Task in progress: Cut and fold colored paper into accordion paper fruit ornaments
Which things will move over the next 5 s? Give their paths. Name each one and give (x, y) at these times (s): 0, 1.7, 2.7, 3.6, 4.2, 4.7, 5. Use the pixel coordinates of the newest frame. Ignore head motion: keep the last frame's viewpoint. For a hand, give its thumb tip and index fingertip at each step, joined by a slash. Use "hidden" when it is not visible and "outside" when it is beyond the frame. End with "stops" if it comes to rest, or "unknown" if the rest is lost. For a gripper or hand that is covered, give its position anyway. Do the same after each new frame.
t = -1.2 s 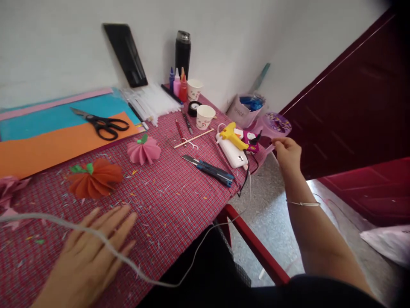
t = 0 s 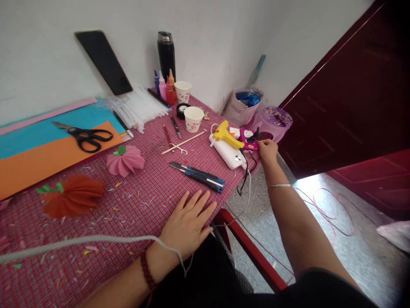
right hand: (259, 142)/(258, 144) (185, 149)/(185, 151) (140, 226)/(137, 226) (99, 232)/(95, 236) (105, 231)/(97, 237) stops

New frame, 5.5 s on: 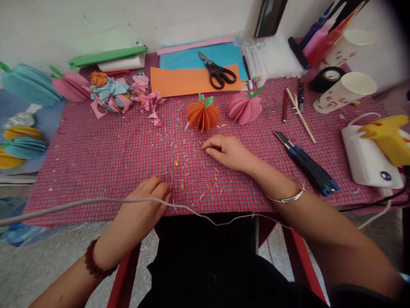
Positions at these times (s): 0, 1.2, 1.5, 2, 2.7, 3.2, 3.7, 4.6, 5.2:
left hand: (169, 194)/(170, 193) (169, 206)/(173, 207) (159, 169)/(161, 174) (163, 170)/(161, 176) (179, 163)/(176, 165) (167, 163)/(173, 164) (171, 163)/(169, 170) (156, 120)/(158, 120) (159, 97)/(154, 91)

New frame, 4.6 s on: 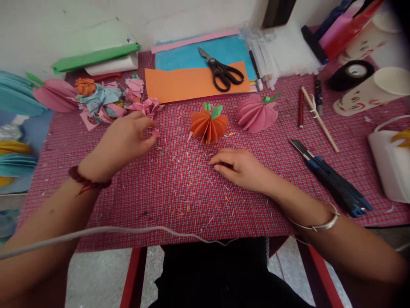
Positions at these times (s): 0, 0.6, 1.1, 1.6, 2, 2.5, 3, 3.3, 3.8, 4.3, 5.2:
bunch of crumpled pink paper scraps: (146, 108) (147, 103) (138, 108) (129, 112) stops
left hand: (154, 133)/(156, 132) (156, 105)/(149, 98) (140, 107)/(137, 110) (147, 87)/(140, 80) (134, 96)/(127, 91) (205, 185)/(201, 184) (208, 176)/(198, 179) (179, 140)/(183, 154) (189, 207)/(194, 198) (183, 204)/(182, 212) (163, 199)/(159, 206)

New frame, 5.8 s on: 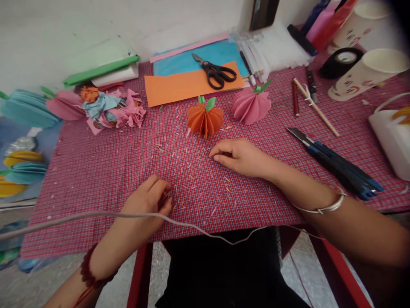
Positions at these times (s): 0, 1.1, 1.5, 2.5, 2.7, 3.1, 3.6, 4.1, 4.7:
left hand: (169, 196)/(170, 194) (173, 205)/(176, 212) (175, 210)/(175, 213) (148, 157)/(146, 162) (146, 160)/(149, 161) (150, 156)/(149, 162) (154, 144)/(157, 149) (160, 147)/(161, 152) (157, 152)/(161, 152)

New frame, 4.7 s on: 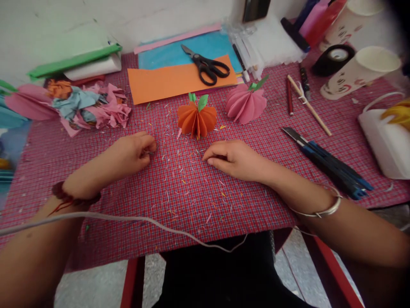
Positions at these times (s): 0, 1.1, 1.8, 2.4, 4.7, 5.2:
orange accordion paper fruit with green leaf: (197, 118) (197, 118) (197, 118) (197, 118) (21, 163) hidden

